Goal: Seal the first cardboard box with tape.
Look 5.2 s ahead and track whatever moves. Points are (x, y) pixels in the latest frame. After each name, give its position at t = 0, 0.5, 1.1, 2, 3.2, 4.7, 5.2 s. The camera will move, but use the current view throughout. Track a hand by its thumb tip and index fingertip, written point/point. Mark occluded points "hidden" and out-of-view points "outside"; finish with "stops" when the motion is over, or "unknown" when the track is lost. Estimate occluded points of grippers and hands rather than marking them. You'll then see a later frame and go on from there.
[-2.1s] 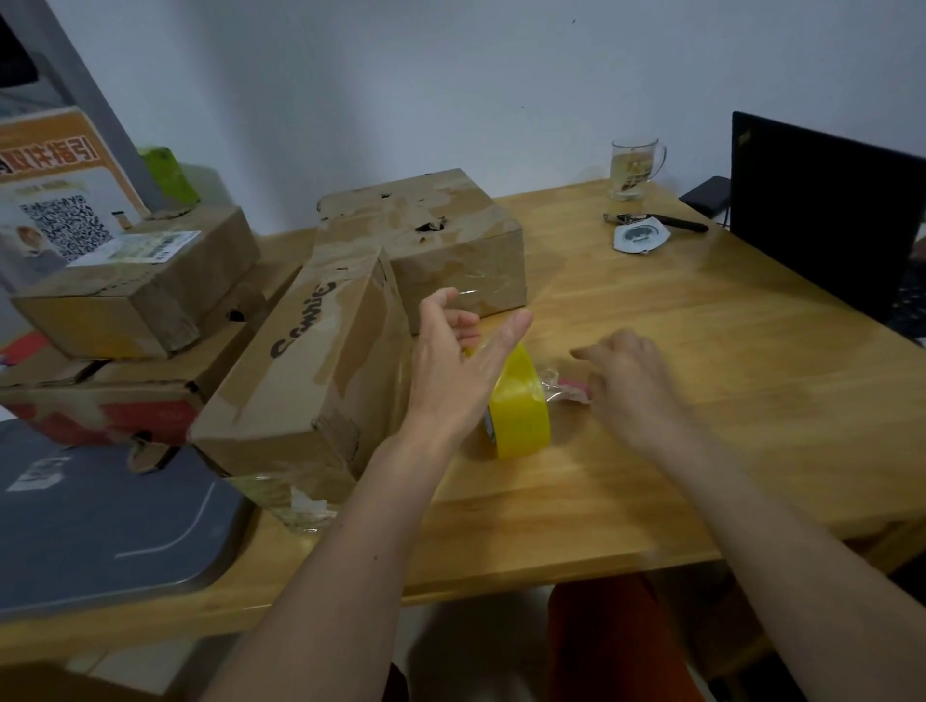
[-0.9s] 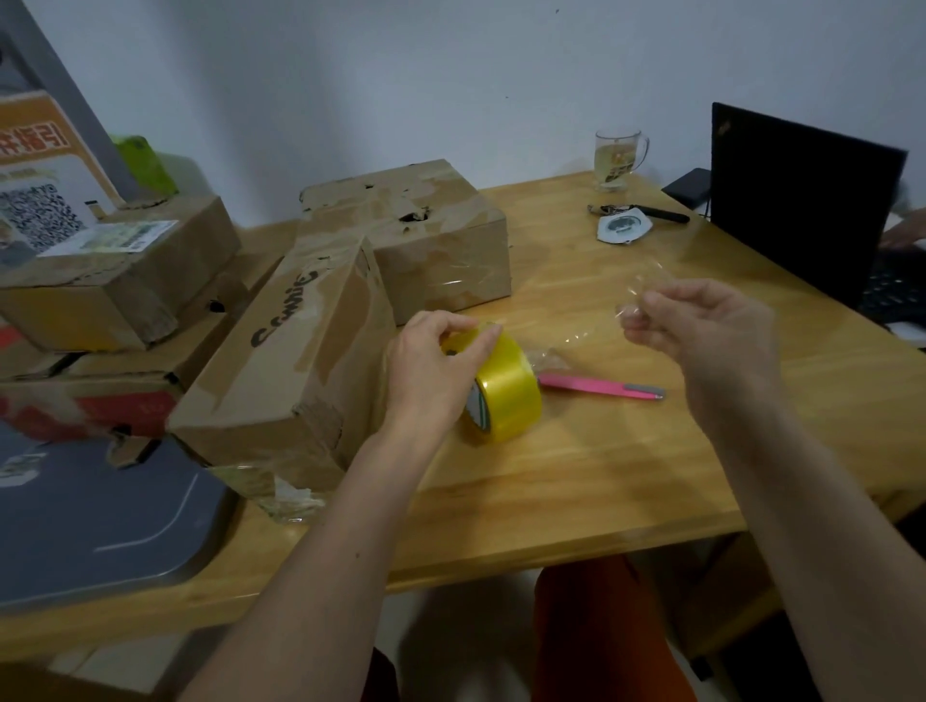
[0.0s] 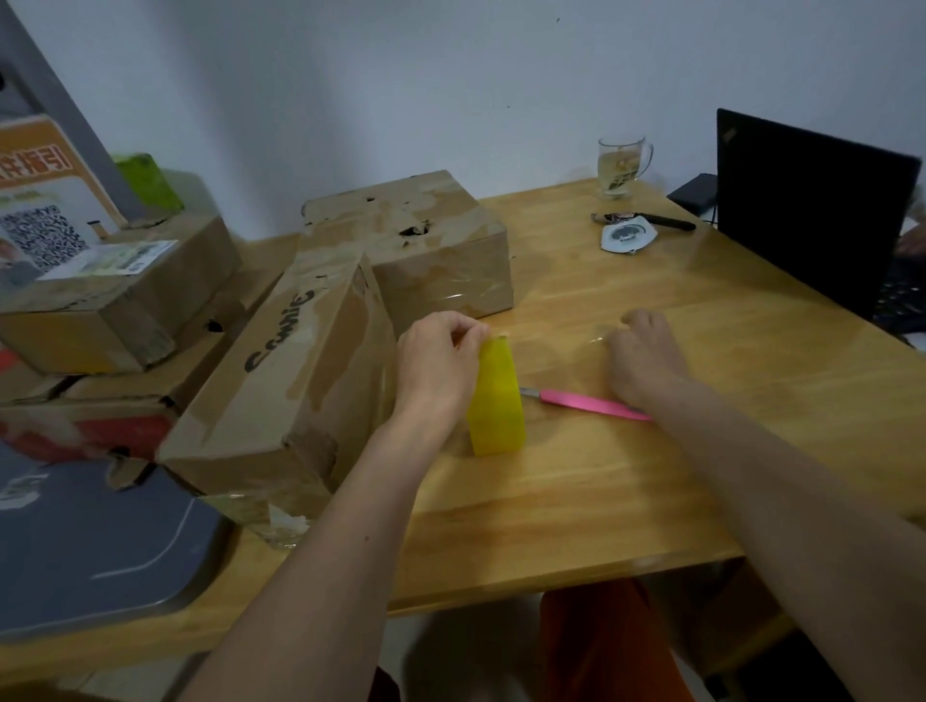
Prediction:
yellow packing tape roll: (495, 395) (498, 406) (488, 408) (484, 381) (393, 184) (455, 304) (450, 315)
left hand: (478, 316)/(484, 325) (484, 330)/(491, 341) (493, 338)/(501, 358) (479, 279)/(484, 275) (237, 73)/(209, 63) (291, 273)/(281, 276) (351, 269)/(308, 230)
right hand: (609, 355)/(615, 345) (479, 389)/(472, 339) (453, 394)/(469, 352) (491, 330)/(495, 299) (380, 234)/(413, 173) (461, 293)/(427, 246) (456, 302)/(420, 258)

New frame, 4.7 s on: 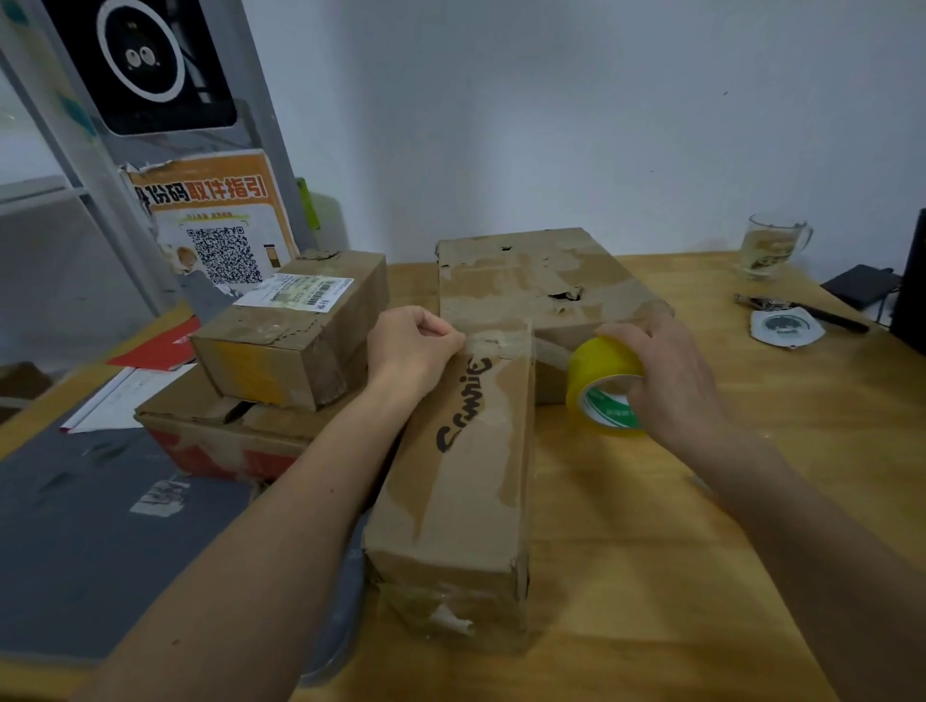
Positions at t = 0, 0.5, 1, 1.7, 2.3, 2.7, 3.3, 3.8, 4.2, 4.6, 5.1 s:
yellow packing tape roll: (608, 384) (599, 394) (598, 400) (598, 395) (575, 355) (562, 357) (580, 353) (638, 354) (670, 364) (685, 393) (676, 401)
long cardboard box with black lettering: (463, 470) (463, 470) (472, 483) (470, 482) (586, 537) (590, 547) (579, 541) (580, 539) (582, 536) (582, 536) (593, 538)
left hand: (459, 332)/(453, 335) (546, 349)/(490, 294) (536, 385)/(569, 331) (529, 393)/(482, 326) (498, 430)/(492, 423) (571, 438)/(504, 377) (564, 432)/(482, 381) (563, 436)/(490, 383) (568, 440)/(490, 383) (566, 439)/(494, 383) (671, 449)/(563, 376)
right hand: (631, 380)/(602, 324) (624, 389)/(590, 335) (621, 393)/(589, 340) (631, 390)/(604, 326) (596, 363)/(609, 346) (582, 363)/(598, 351) (600, 335)/(614, 335) (673, 337)/(668, 320) (717, 353)/(697, 319) (737, 385)/(708, 350) (726, 403)/(702, 359)

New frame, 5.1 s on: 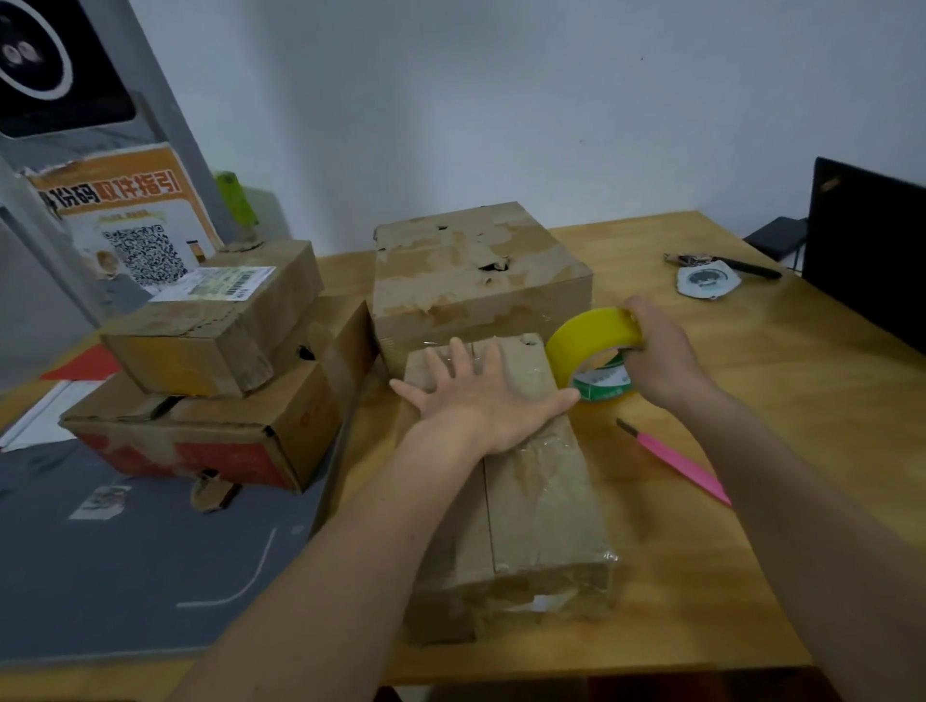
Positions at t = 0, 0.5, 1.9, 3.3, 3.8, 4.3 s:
yellow packing tape roll: (596, 355) (572, 321) (510, 269) (499, 282) (483, 336) (551, 321)
long cardboard box with black lettering: (506, 482) (489, 470) (498, 468) (529, 470) (539, 497) (538, 493)
left hand: (581, 396)/(489, 341) (533, 358)/(458, 323) (458, 357)/(416, 300) (422, 403)/(441, 377) (479, 410)/(427, 345) (472, 408)/(419, 348)
right hand: (639, 352)/(617, 313) (588, 322)/(605, 300) (522, 277)/(522, 254) (507, 296)/(519, 293) (510, 336)/(504, 337) (576, 301)/(569, 284)

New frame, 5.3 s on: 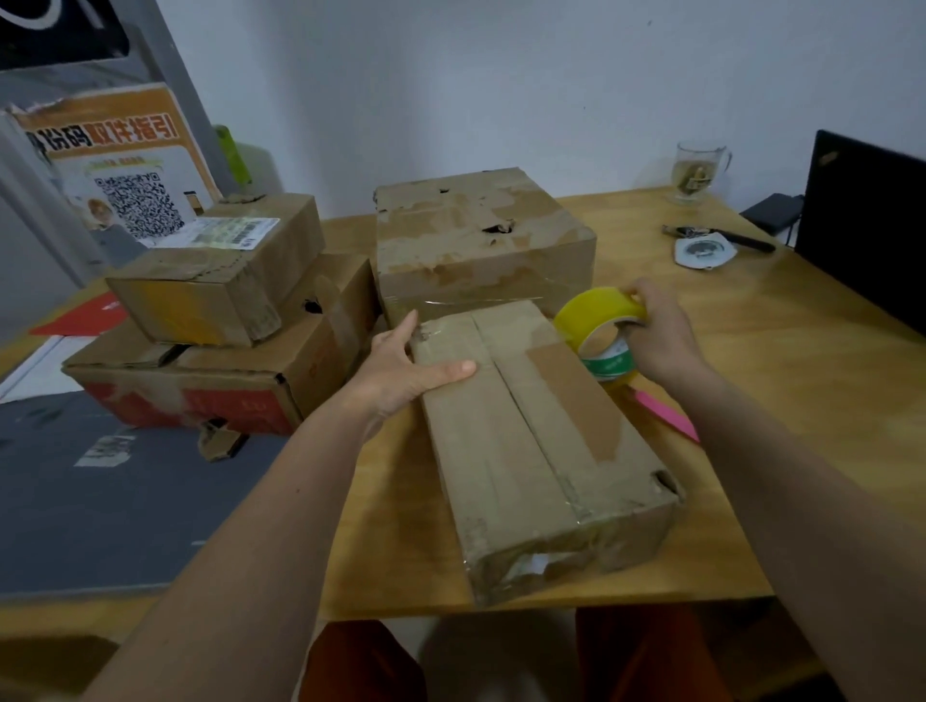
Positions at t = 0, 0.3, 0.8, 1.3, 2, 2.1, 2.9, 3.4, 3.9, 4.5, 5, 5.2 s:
yellow packing tape roll: (599, 333) (588, 330) (547, 321) (547, 321) (485, 314) (479, 319) (453, 333) (465, 318) (461, 326) (443, 302) (425, 295) (407, 277)
long cardboard box with black lettering: (535, 441) (534, 448) (531, 466) (544, 454) (553, 428) (559, 438) (524, 455) stops
pink utility knife: (666, 412) (666, 412) (666, 412) (695, 447) (718, 473) (745, 457) (573, 282) (533, 308) (525, 312) (519, 320) (543, 308) (533, 306)
left hand: (476, 360)/(418, 312) (467, 360)/(400, 319) (383, 348)/(386, 352) (353, 394)/(373, 392) (501, 331)/(458, 332) (500, 334)/(444, 348) (477, 357)/(472, 374) (464, 319)/(465, 344) (495, 309)/(477, 334) (469, 295)/(476, 301) (450, 292)/(456, 290) (435, 268)/(435, 264)
right hand: (628, 326)/(619, 299) (601, 336)/(619, 341) (536, 393)/(517, 350) (555, 497)/(493, 373) (683, 404)/(684, 410) (690, 394)/(692, 391) (548, 245)/(557, 261) (506, 325)/(507, 319) (501, 333)/(504, 326) (490, 344)/(500, 331) (520, 332)/(523, 320) (501, 325)/(508, 318)

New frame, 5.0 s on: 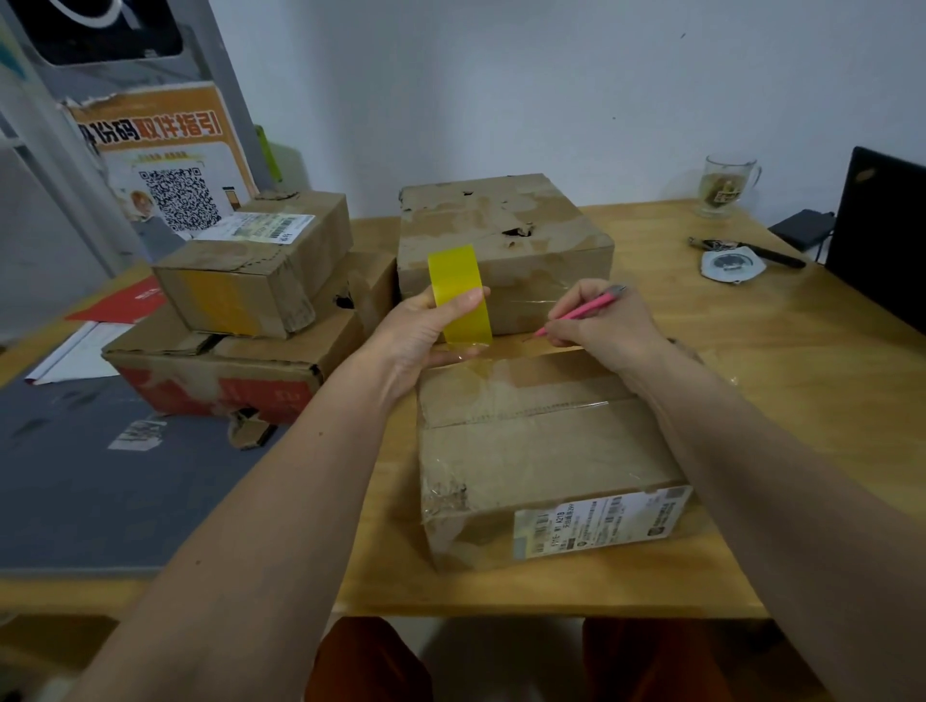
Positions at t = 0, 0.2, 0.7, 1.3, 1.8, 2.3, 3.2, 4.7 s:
yellow packing tape roll: (459, 295) (443, 277) (399, 277) (397, 281) (509, 321) (477, 280) (666, 337) (708, 440)
long cardboard box with black lettering: (553, 454) (553, 454) (553, 454) (553, 454) (587, 451) (564, 450) (531, 492) (531, 492)
pink utility knife: (576, 313) (566, 309) hidden hidden hidden (580, 359) stops
left hand: (482, 294)/(487, 292) (469, 269)/(468, 265) (439, 265)/(430, 269) (445, 278)/(443, 288) (580, 348)/(571, 361) (521, 325)/(493, 327) (616, 418)/(609, 355) (589, 438)/(576, 471)
right hand: (549, 336)/(553, 324) (532, 328)/(540, 321) (547, 319)/(533, 304) (473, 371)/(490, 323) (656, 334)/(642, 350) (685, 386)/(681, 394) (633, 319)/(639, 289) (722, 421)/(752, 394)

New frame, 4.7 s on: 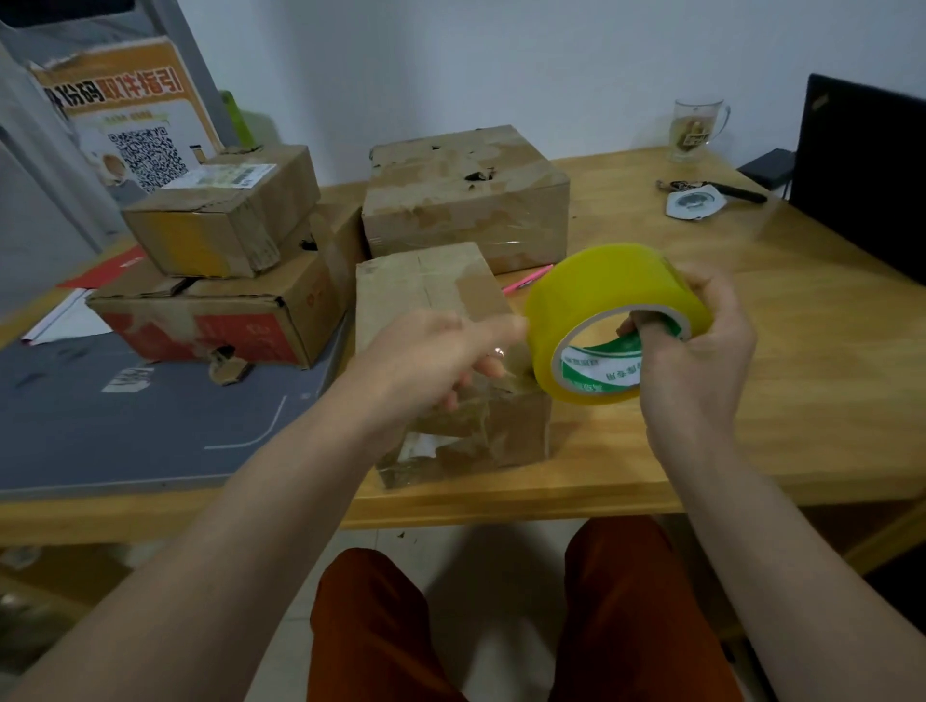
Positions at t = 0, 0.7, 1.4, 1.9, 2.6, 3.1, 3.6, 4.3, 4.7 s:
yellow packing tape roll: (616, 323) (607, 326) (619, 358) (614, 358) (607, 361) (590, 356) (583, 235) (555, 217) (608, 227)
long cardboard box with black lettering: (446, 365) (450, 361) (442, 357) (443, 360) (438, 360) (424, 354) (447, 320) (454, 322) (456, 316)
left hand: (511, 328)/(503, 359) (449, 353)/(425, 265) (503, 403)/(510, 377) (560, 436)/(535, 327) (518, 423)/(470, 298) (483, 406)/(419, 307) (492, 359)/(400, 296) (503, 342)/(436, 267) (501, 345)/(436, 266)
right hand: (634, 310)/(646, 274) (639, 323)/(645, 278) (637, 330)/(642, 323) (632, 335)/(637, 327) (623, 333)/(632, 327) (561, 362)/(551, 345) (545, 272)/(547, 248) (564, 204)/(550, 183) (576, 252)/(567, 239)

